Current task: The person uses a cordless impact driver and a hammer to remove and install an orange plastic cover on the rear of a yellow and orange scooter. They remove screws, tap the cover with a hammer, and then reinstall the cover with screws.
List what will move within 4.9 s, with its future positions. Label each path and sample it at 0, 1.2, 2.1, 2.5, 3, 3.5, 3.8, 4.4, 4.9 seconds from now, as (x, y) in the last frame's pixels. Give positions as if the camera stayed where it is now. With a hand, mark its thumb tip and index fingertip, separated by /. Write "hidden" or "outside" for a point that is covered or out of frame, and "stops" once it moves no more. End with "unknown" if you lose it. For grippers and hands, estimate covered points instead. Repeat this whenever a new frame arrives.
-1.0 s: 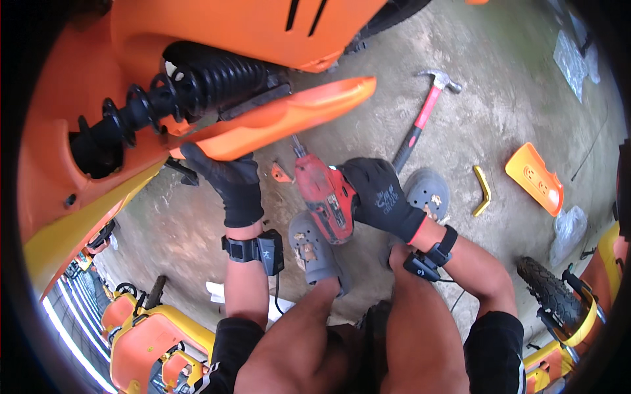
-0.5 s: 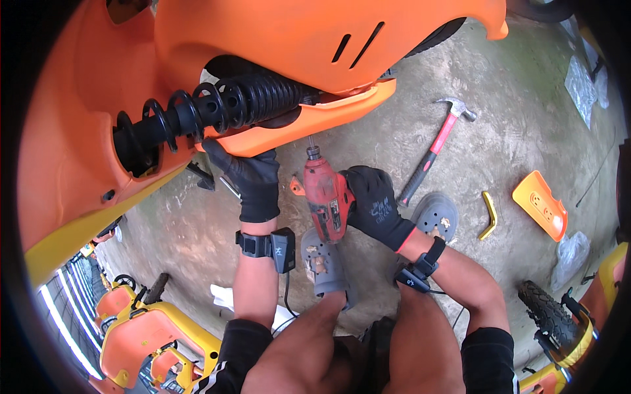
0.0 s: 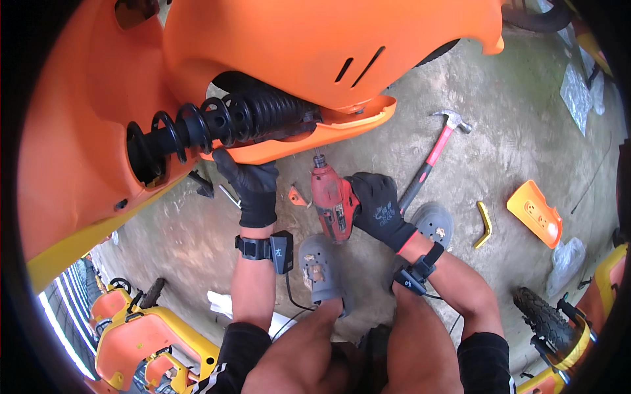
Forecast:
red cordless impact driver: (331, 200) (330, 200) (334, 201) (331, 201) (330, 200) (338, 211) (336, 209) (319, 199) (321, 197)
long orange plastic cover: (304, 140) (310, 125) (307, 146) (307, 144) (304, 137) (304, 147) (305, 142) (302, 139) (302, 137)
left hand: (215, 155)/(221, 125) (251, 135)/(216, 121) (240, 164)/(224, 143) (230, 158)/(228, 137) (237, 157)/(219, 133) (233, 157)/(258, 133) (217, 163)/(265, 137) (219, 167)/(228, 131) (219, 154)/(227, 126)
right hand: (354, 207)/(347, 179) (356, 212)/(348, 180) (355, 210)/(350, 183) (354, 211)/(347, 182) (349, 211)/(347, 182) (361, 212)/(357, 198) (362, 216)/(357, 194) (334, 210)/(338, 181) (328, 208)/(330, 179)

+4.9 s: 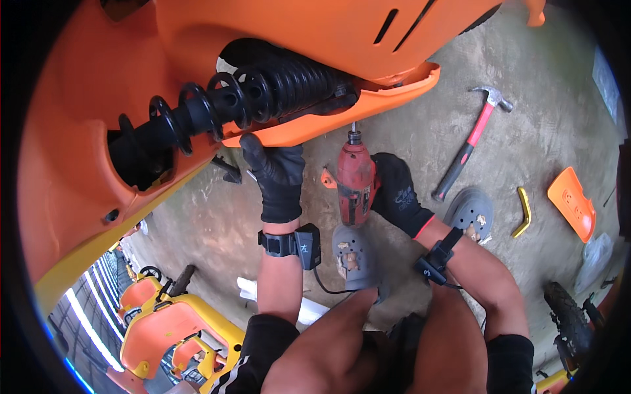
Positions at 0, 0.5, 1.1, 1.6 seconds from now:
long orange plastic cover: (333, 117) (335, 111) (333, 107) (334, 101)
left hand: (242, 140)/(250, 110) (240, 131)/(252, 100) (234, 128)/(247, 94) (232, 121)/(246, 88)
right hand: (364, 192)/(365, 161) (383, 190)/(378, 159) (398, 189)/(390, 158) (398, 186)/(390, 156)

